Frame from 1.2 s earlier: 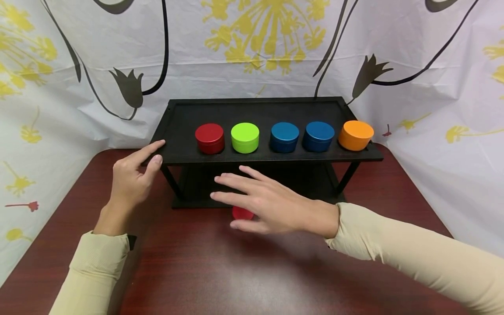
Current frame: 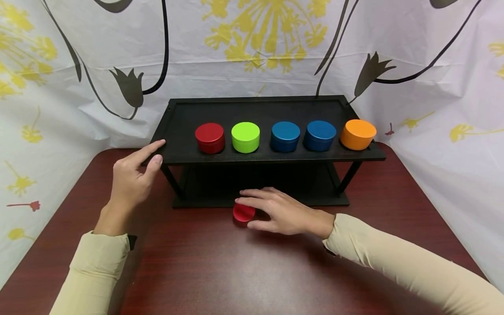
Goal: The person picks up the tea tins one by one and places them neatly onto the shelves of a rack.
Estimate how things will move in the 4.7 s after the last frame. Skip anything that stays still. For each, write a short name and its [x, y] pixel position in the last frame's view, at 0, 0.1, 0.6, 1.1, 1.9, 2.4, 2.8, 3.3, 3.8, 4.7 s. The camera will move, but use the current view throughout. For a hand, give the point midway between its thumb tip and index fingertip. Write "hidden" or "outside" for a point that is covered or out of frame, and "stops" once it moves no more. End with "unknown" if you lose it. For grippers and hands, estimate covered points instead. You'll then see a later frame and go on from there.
red round tea tin: [244, 214] [244, 214] [244, 214] [244, 214] [243, 217] [238, 219] [236, 218] [227, 216] [214, 203] [195, 186]
right hand: [246, 213] [246, 215] [244, 219] [244, 219] [243, 222] [239, 224] [237, 224] [229, 221] [216, 208] [196, 189]

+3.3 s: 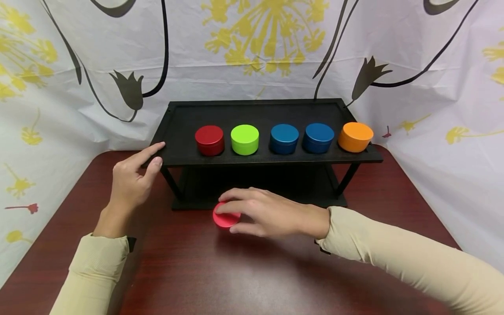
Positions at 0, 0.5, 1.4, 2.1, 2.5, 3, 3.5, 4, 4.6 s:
red round tea tin: [227, 217] [214, 204] [196, 187] [184, 162] [181, 153] [178, 146] [172, 144] [167, 143] [168, 141]
right hand: [228, 222] [216, 210] [196, 191] [184, 166] [180, 156] [177, 148] [172, 147] [168, 144] [168, 142]

